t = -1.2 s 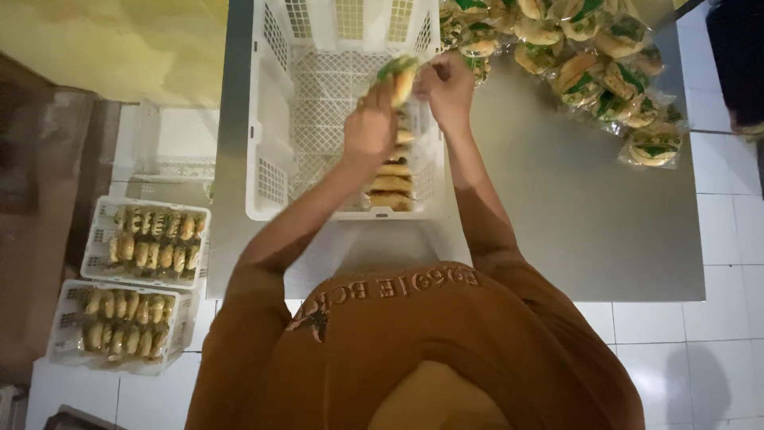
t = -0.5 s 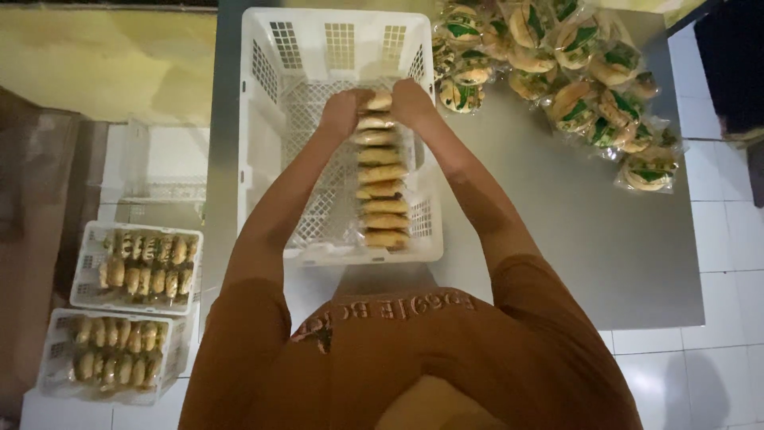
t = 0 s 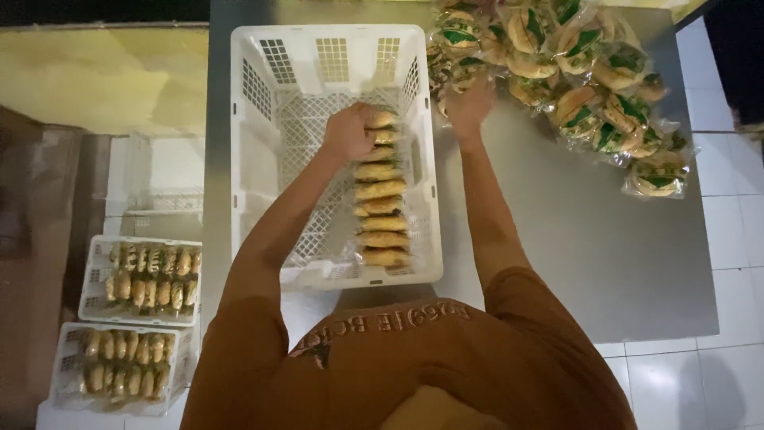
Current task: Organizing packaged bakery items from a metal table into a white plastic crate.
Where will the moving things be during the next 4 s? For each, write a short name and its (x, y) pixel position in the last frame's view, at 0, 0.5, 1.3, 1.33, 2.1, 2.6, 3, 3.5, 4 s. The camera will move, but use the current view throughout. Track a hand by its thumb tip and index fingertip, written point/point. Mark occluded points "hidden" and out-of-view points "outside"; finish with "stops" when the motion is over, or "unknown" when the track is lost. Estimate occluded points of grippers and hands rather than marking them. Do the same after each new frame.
chocolate-striped bun in clear and green wrapper: (454, 103) (455, 118) (404, 208) (404, 213) (409, 255) (390, 240) (400, 259) (400, 253) (387, 239)
round bun in clear wrapper with green label: (470, 72) (470, 86) (476, 114) stops
left hand: (368, 131)/(375, 112) (389, 156)/(404, 137) (396, 201)/(392, 179) (391, 202)/(387, 180) (372, 220)/(390, 222) (331, 212)/(348, 206) (380, 232)/(387, 225) (359, 224)/(369, 232) (336, 220)/(346, 235)
right hand: (449, 81)/(462, 75) (439, 125)/(486, 112) (412, 231)/(446, 214) (413, 231)/(447, 213) (461, 212)/(456, 234) (428, 225)/(427, 226) (427, 228)/(426, 229) (454, 223)/(451, 219) (446, 219)/(440, 214)

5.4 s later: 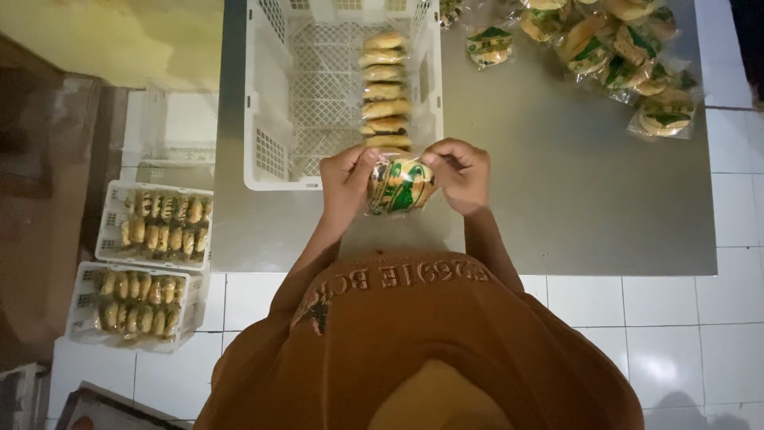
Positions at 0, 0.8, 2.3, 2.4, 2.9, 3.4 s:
chocolate-striped bun in clear and green wrapper: (400, 185) (397, 179) (378, 46) (379, 43) stops
left hand: (374, 151)/(379, 157) (355, 141)/(360, 167) (328, 147)/(323, 139) stops
right hand: (427, 157)/(426, 159) (441, 138)/(442, 136) (387, 50)/(380, 28) (386, 49)/(382, 25) (394, 55)/(399, 39) (397, 68)/(385, 69)

